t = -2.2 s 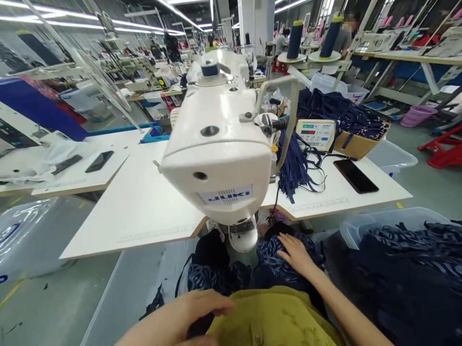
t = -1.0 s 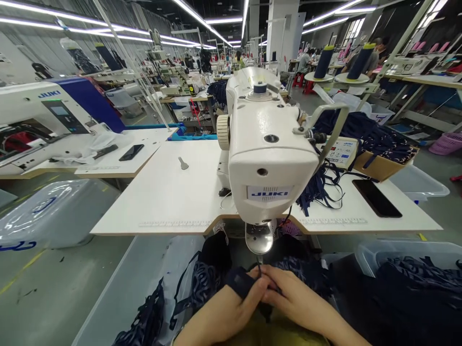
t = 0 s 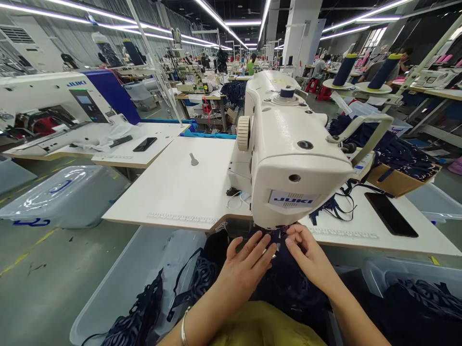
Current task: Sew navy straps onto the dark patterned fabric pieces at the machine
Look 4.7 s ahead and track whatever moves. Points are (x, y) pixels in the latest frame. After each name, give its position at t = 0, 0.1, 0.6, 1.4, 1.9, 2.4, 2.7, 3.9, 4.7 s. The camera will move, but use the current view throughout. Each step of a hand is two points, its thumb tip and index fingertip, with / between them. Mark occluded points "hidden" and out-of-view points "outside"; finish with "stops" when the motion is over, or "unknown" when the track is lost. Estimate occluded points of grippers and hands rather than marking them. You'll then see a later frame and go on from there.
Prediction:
dark patterned fabric bra piece: (285, 274) (287, 276) (287, 277) (287, 278) (287, 279) (292, 274) (297, 276) (285, 275) (284, 266)
left hand: (268, 262)/(276, 247) (269, 262)/(275, 245) (271, 259)/(271, 239) (271, 258)/(271, 239) (270, 259)/(268, 239) (269, 258)/(271, 239) (262, 257)/(264, 248) (258, 257)/(270, 241) (252, 253)/(270, 238)
right hand: (289, 236)/(288, 234) (287, 236)/(285, 232) (280, 230)/(277, 238) (280, 230)/(276, 236) (279, 230)/(276, 233) (295, 244)/(291, 244) (314, 253)/(308, 257) (279, 224)/(279, 225) (299, 216)/(299, 221)

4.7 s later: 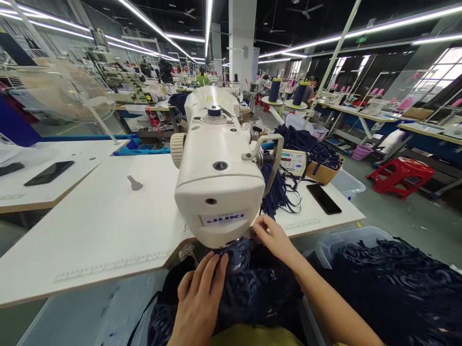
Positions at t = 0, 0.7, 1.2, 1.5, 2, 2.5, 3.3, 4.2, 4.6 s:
dark patterned fabric bra piece: (245, 284) (249, 288) (250, 291) (254, 304) (254, 304) (254, 300) (248, 298) stops
navy strap: hidden (288, 195) (286, 229) (271, 241) (267, 243) (260, 250) (249, 245) (244, 244) (242, 244)
left hand: (211, 284)/(228, 258) (211, 284)/(230, 258) (228, 322)/(241, 269) (259, 287)/(239, 255) (235, 279)/(238, 263) (241, 275)/(238, 260) (223, 287)/(233, 274) (228, 296)/(240, 277) (227, 291)/(240, 272)
right hand: (256, 224)/(257, 229) (284, 191)/(287, 195) (286, 209)/(283, 215) (262, 245)/(262, 243) (273, 227)/(266, 231) (270, 232)/(262, 236) (251, 234)/(252, 240) (236, 245)/(238, 243) (235, 245)/(237, 247)

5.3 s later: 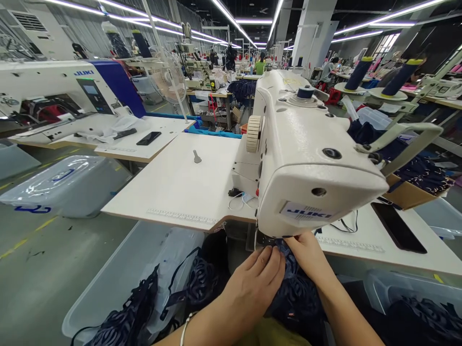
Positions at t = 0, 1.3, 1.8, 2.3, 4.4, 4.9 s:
dark patterned fabric bra piece: (295, 290) (297, 290) (296, 289) (296, 287) (276, 270) (253, 271)
navy strap: (287, 238) hidden hidden hidden hidden (295, 227)
left hand: (276, 276)/(284, 259) (280, 266)/(281, 247) (280, 264)/(281, 246) (282, 264)/(279, 245) (250, 259)/(244, 256) (202, 246)/(197, 240)
right hand: (280, 228)/(277, 229) (278, 213)/(277, 211) unknown

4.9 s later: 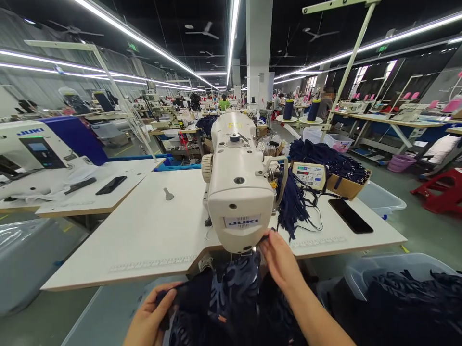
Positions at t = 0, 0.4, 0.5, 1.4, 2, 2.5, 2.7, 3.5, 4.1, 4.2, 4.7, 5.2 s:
dark patterned fabric bra piece: (231, 298) (239, 315) (241, 322) (261, 330) (266, 331) (272, 325) (268, 315) (263, 324) (261, 324) (260, 320) (263, 314) (268, 307)
navy strap: (263, 240) (328, 260) (319, 262) (263, 287) (263, 289) (268, 281) (271, 275) (280, 286) (267, 276) (263, 265) (256, 257) (254, 256)
left hand: (177, 288)/(172, 285) (143, 288)/(138, 274) (171, 282)/(169, 263) (252, 295)/(257, 301) (256, 316)/(264, 318) (257, 304)/(255, 300) (251, 293)/(248, 292) (252, 297)/(254, 290) (251, 298)/(253, 300) (248, 295)/(245, 296) (246, 297)/(254, 280) (248, 290)/(256, 276)
right hand: (271, 229)/(265, 233) (372, 232)/(375, 235) (349, 237)/(343, 238) (263, 291)/(260, 298) (263, 283)/(260, 290) (269, 282)/(266, 269) (277, 275)/(272, 278) (262, 290)/(268, 296) (257, 287)/(258, 288) (255, 278)/(255, 280) (250, 264)/(256, 261) (256, 249)/(258, 252)

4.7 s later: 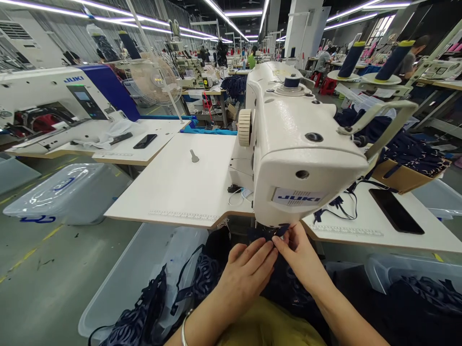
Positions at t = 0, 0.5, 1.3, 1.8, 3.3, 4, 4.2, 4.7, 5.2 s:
dark patterned fabric bra piece: (285, 284) (290, 279) (294, 274) (296, 274) (271, 285) (281, 282) (284, 281) (286, 280) (281, 287)
left hand: (269, 265)/(280, 252) (270, 258)/(280, 248) (275, 252)/(277, 233) (274, 251)/(277, 231) (208, 260)/(219, 261) (266, 275)/(266, 280) (275, 276)/(270, 280) (279, 282)/(276, 281) (276, 304)/(270, 283)
right hand: (275, 236)/(280, 234) (283, 223)/(283, 227) (279, 215)/(272, 212) (279, 215)/(271, 212) unknown

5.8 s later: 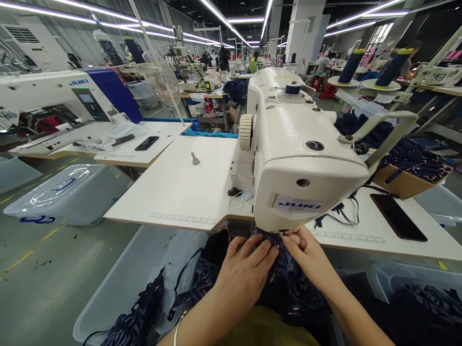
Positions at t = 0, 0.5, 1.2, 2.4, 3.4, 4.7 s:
dark patterned fabric bra piece: (287, 281) (292, 280) (292, 279) (286, 279) (289, 278) (305, 310)
left hand: (267, 263)/(279, 251) (264, 250)/(273, 236) (264, 250)/(271, 235) (265, 260)/(277, 244) (269, 261)/(274, 241) (312, 312)/(302, 287)
right hand: (285, 237)/(283, 237) (281, 226)/(286, 233) (281, 228)/(283, 235) (281, 232)/(283, 233) (282, 228)/(285, 231) (314, 298)/(304, 301)

